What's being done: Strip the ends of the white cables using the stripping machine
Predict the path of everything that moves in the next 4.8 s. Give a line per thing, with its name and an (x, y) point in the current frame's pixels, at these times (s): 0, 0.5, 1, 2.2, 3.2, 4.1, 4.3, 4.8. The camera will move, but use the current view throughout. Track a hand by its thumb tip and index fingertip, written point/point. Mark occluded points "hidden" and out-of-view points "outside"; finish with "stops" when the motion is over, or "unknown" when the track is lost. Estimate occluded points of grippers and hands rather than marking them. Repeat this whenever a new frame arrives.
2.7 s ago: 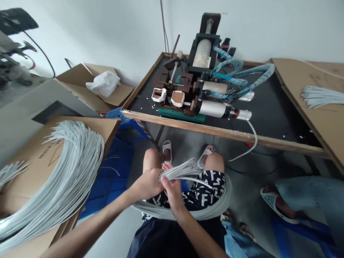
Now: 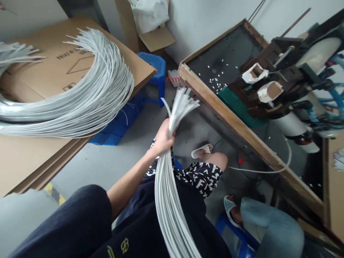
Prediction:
bundle of white cables: hidden (160, 170) (162, 163) (221, 159) (221, 176) (221, 160) (221, 159) (200, 155)

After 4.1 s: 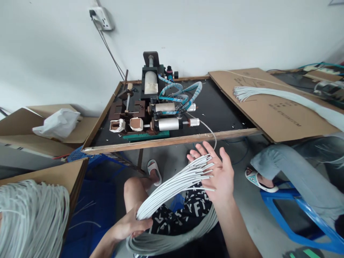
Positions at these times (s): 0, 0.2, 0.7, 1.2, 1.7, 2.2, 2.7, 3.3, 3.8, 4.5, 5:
bundle of white cables: (167, 191) (167, 190) (166, 193) (157, 191) (173, 191) (176, 192) (177, 197) (171, 199) (171, 197) (177, 195) (179, 196)
single white cable: hidden hidden hidden hidden hidden (172, 171) (155, 157) (127, 140) (126, 136) (125, 139) (121, 147)
single white cable: hidden hidden hidden hidden hidden hidden hidden hidden hidden (189, 179) (177, 185)
left hand: (153, 222)/(148, 221) (155, 221)/(147, 221) (151, 226)/(144, 220) (140, 229)/(140, 228) (133, 213)/(137, 198) (164, 182)/(165, 189) (147, 168)/(147, 172) (129, 145)/(130, 148) (129, 142)/(130, 148) (128, 142)/(128, 147) (123, 158)/(128, 158)
right hand: (221, 146)/(204, 143) (214, 146)/(198, 145) (216, 147)/(204, 142) (168, 220)/(170, 198) (149, 191)/(141, 199) (145, 194)/(140, 191) (154, 191)/(148, 197) (162, 195)/(157, 199) (164, 191)/(161, 195) (167, 189)/(165, 192) (157, 194)/(157, 198)

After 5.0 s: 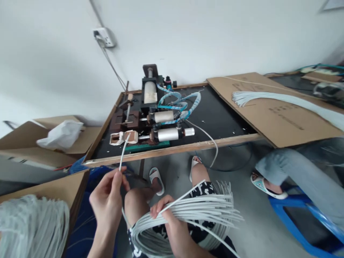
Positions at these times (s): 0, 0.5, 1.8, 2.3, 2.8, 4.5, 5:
bundle of white cables: (183, 211) (192, 211) hidden hidden (187, 209) (189, 206) (186, 209)
single white cable: (180, 199) (177, 194) (126, 150) (125, 151) (127, 155) hidden hidden
single white cable: hidden hidden hidden hidden hidden (177, 177) (127, 154)
left hand: (124, 172)/(129, 171) (169, 210)/(174, 213) (128, 155)/(134, 160) (126, 154)/(132, 159) (126, 164)/(130, 167) (172, 190)/(173, 199) (127, 159)/(131, 165)
right hand: (159, 209)/(160, 214) (154, 210)/(154, 205) unknown

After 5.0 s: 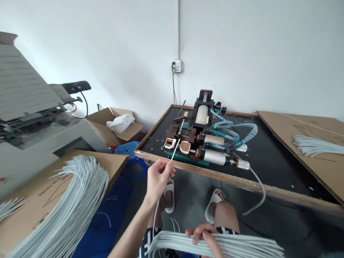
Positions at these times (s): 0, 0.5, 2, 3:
bundle of white cables: (213, 243) (212, 244) outside outside
left hand: (173, 160)/(172, 167) (174, 154)/(173, 160) outside (175, 159)/(175, 163)

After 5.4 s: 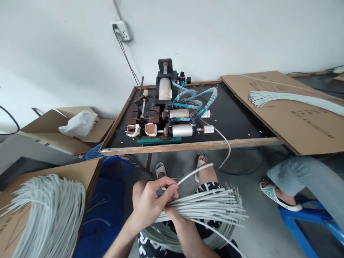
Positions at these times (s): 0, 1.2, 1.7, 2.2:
bundle of white cables: (191, 206) (185, 210) (188, 209) (196, 212)
single white cable: (188, 176) (139, 147) (138, 149) hidden
left hand: (176, 185)/(177, 193) (140, 154)/(140, 158) (138, 156)/(139, 156) (190, 211)/(196, 203)
right hand: (166, 198)/(164, 189) (167, 198)/(161, 203) (167, 199)/(163, 203) (165, 212)/(166, 207)

